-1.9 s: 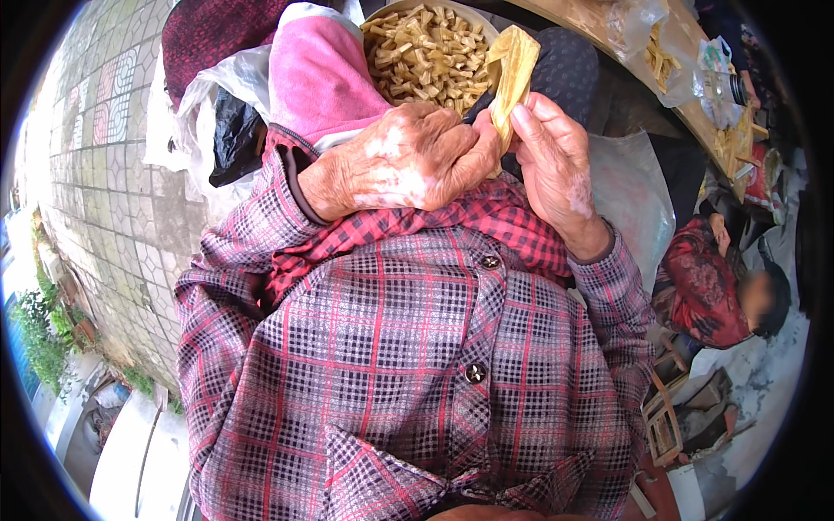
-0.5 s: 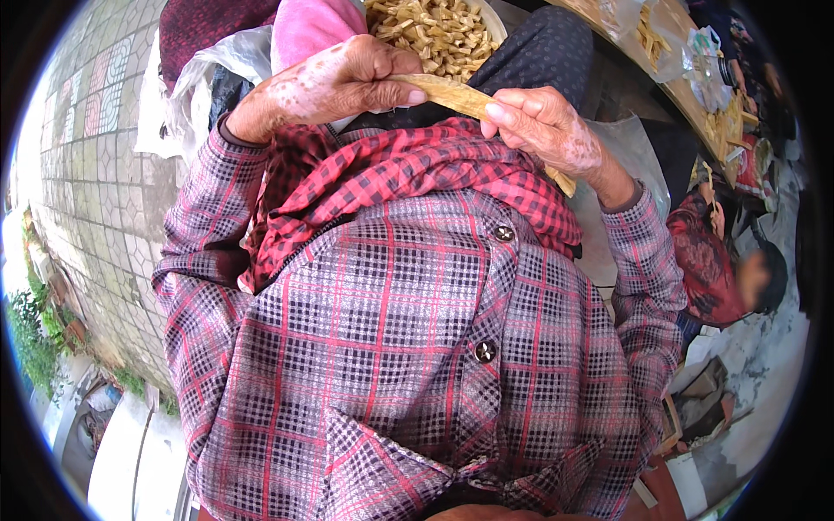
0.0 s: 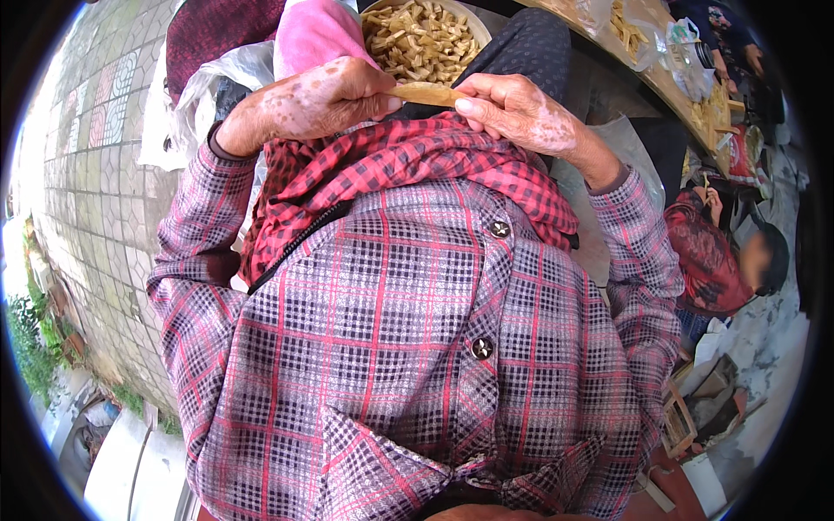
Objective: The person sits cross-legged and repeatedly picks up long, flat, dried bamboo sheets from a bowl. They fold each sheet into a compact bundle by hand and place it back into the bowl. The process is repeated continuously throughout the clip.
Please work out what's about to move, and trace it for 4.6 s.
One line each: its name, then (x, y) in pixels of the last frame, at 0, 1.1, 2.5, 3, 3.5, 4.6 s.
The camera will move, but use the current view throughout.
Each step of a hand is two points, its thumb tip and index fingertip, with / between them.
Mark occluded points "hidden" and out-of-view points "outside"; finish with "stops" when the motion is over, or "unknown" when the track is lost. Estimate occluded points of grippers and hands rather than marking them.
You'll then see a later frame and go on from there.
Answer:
long yellow dried bamboo strip: (427, 94) outside (472, 41) (471, 38) (473, 47) (490, 134)
left hand: (397, 112)/(380, 110) outside (452, 53)/(451, 28) (438, 25)/outside (471, 66)/(473, 48) (456, 130)/(491, 150)
right hand: (457, 105)/(458, 113) outside/(432, 23) (501, 37)/(466, 37) (479, 53)/(456, 61) (464, 70)/(456, 74) (475, 135)/(475, 96)

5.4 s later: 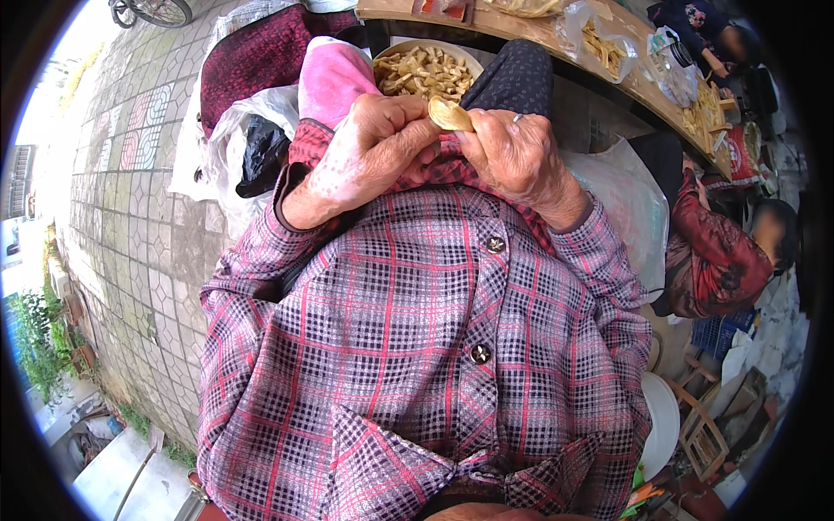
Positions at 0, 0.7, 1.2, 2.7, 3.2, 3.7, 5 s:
long yellow dried bamboo strip: (450, 116) (453, 148) (435, 152) (471, 139) (433, 159) (444, 172) (442, 75)
left hand: (439, 118)/(446, 138) (425, 151)/(435, 160) (392, 158)/(398, 173) (462, 151)/(462, 142) (406, 142)/(392, 165) (417, 184)/(411, 179) (416, 120)/(422, 94)
right hand: (455, 135)/(480, 130) (466, 180)/(472, 138) (483, 170)/(479, 155) (479, 147)/(488, 155) (458, 170)/(467, 171) (460, 176)/(469, 176) (419, 107)/(408, 106)

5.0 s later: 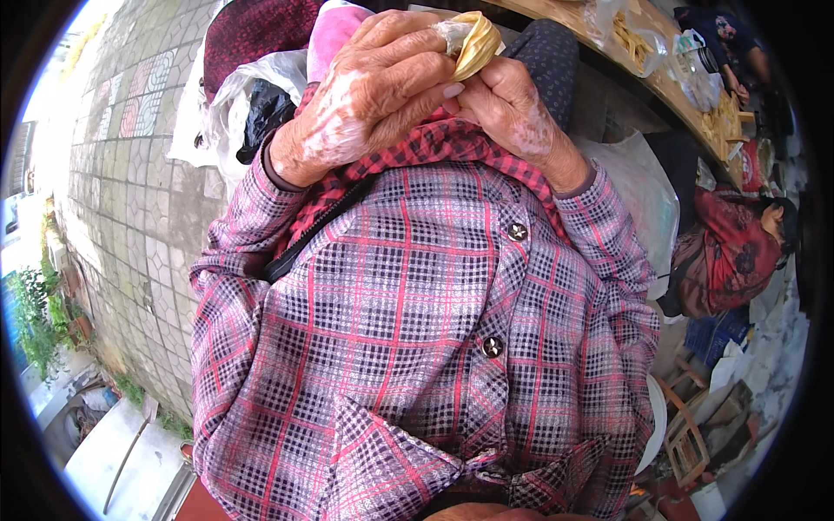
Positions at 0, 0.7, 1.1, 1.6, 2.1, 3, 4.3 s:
long yellow dried bamboo strip: (476, 46) (483, 73) (487, 63) (459, 86) (451, 79) (447, 91) (471, 84)
left hand: (442, 90)/(453, 62) (437, 119)/(457, 89) (421, 101)/(445, 64) (438, 99)/(446, 67) (445, 69)/(450, 78) (429, 74)/(451, 75) (433, 88)/(453, 73)
right hand: (447, 77)/(433, 75) (466, 89)/(452, 109) (475, 77)/(455, 85) (446, 109)/(451, 89) (448, 110)/(457, 96) (452, 110)/(445, 98) (471, 104)/(462, 92)

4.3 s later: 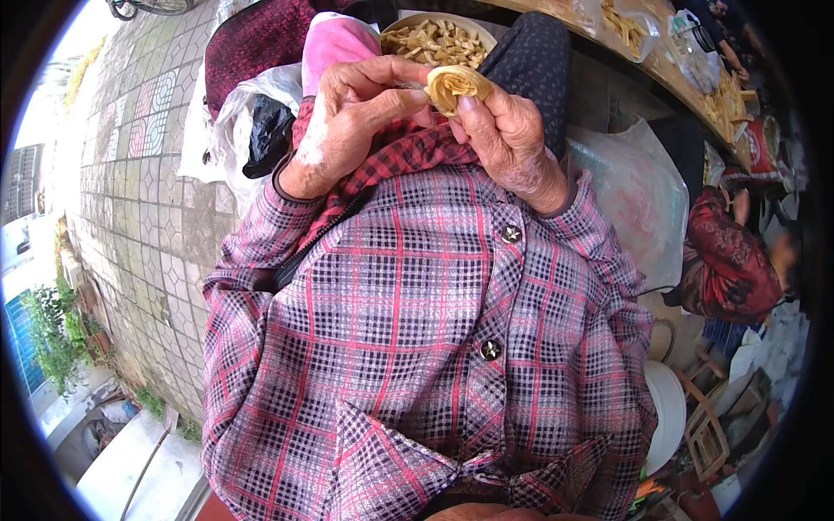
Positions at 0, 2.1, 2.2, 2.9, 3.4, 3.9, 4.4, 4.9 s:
long yellow dried bamboo strip: (455, 87) (447, 84) (448, 83) (441, 80) (435, 90) (441, 84) (450, 89) (451, 107)
left hand: (417, 95)/(436, 78) (429, 83)/(430, 76) (429, 84)/(431, 78) (438, 90)/(433, 89) (432, 88)/(426, 101) (438, 97)/(424, 80) (439, 91)/(447, 94) (440, 110)/(456, 76)
right hand: (456, 107)/(447, 96) (478, 84)/(448, 80) (478, 84)/(448, 79) (450, 103)/(453, 85) (440, 111)/(445, 87) (448, 105)/(449, 76) (455, 101)/(459, 79) (454, 111)/(455, 88)

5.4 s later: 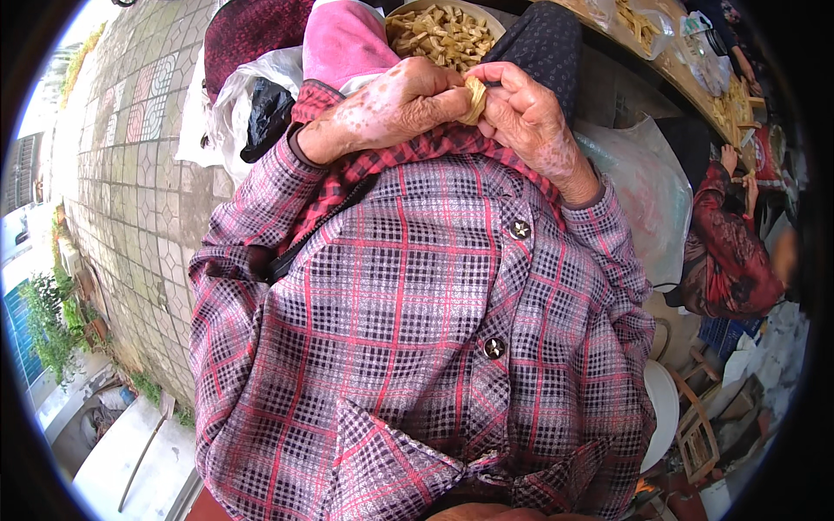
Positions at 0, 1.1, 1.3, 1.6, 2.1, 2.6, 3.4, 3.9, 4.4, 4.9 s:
long yellow dried bamboo strip: (473, 100) (477, 133) (467, 131) (467, 125) (433, 124) (455, 122) (422, 133) (413, 102) (425, 21) outside
left hand: (469, 100)/(460, 115) (464, 134)/(456, 152) (441, 127)/(428, 154) (445, 116)/(430, 151) (373, 106)/(372, 144) (421, 98)/(418, 142) (412, 122)/(398, 156) (364, 81)/(364, 111) (369, 6)/(381, 16) outside
right hand: (482, 96)/(469, 78) (508, 137)/(484, 119) (512, 140)/(486, 130) (492, 150)/(484, 146) (489, 159)/(486, 149) (450, 145)/(441, 107) (436, 139)/(438, 134) (435, 120)/(421, 99) (456, 36)/(467, 38) (491, 8)/(496, 20)

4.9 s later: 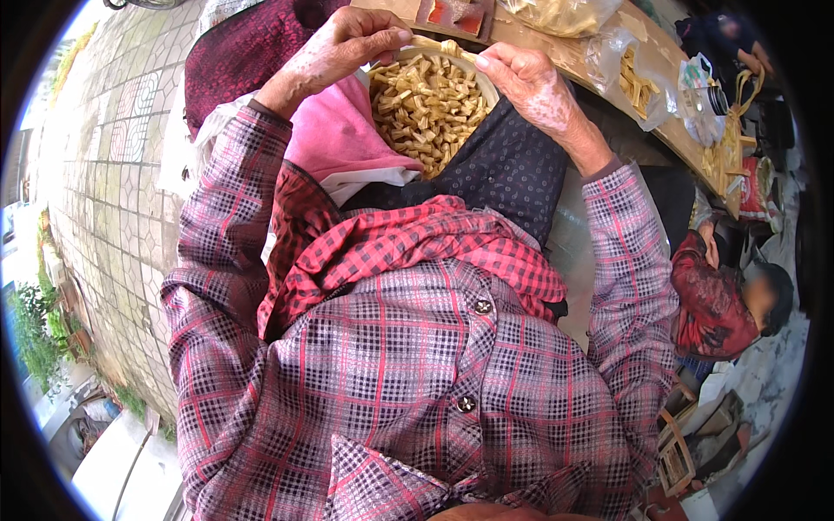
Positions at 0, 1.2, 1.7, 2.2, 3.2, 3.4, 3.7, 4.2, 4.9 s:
long yellow dried bamboo strip: (446, 48) (483, 22) (476, 30) (493, 71) (492, 107) (481, 111) (472, 102) (470, 20) (476, 2)
left hand: (411, 36)/(412, 47) (450, 5)/(450, 15) (448, 20)/(441, 26) (395, 31)/(414, 57) (423, 71)/(431, 83) (451, 93)/(458, 90) (462, 93)/(460, 99) (457, 12)/(457, 16) outside
right hand: (479, 63)/(483, 73) (506, 36)/(503, 42) (501, 43)/(500, 51) (514, 86)/(510, 98) (498, 109)/(493, 117) (488, 116)/(486, 122) (482, 103)/(483, 110) (483, 24)/(483, 29) (495, 1)/(495, 9)

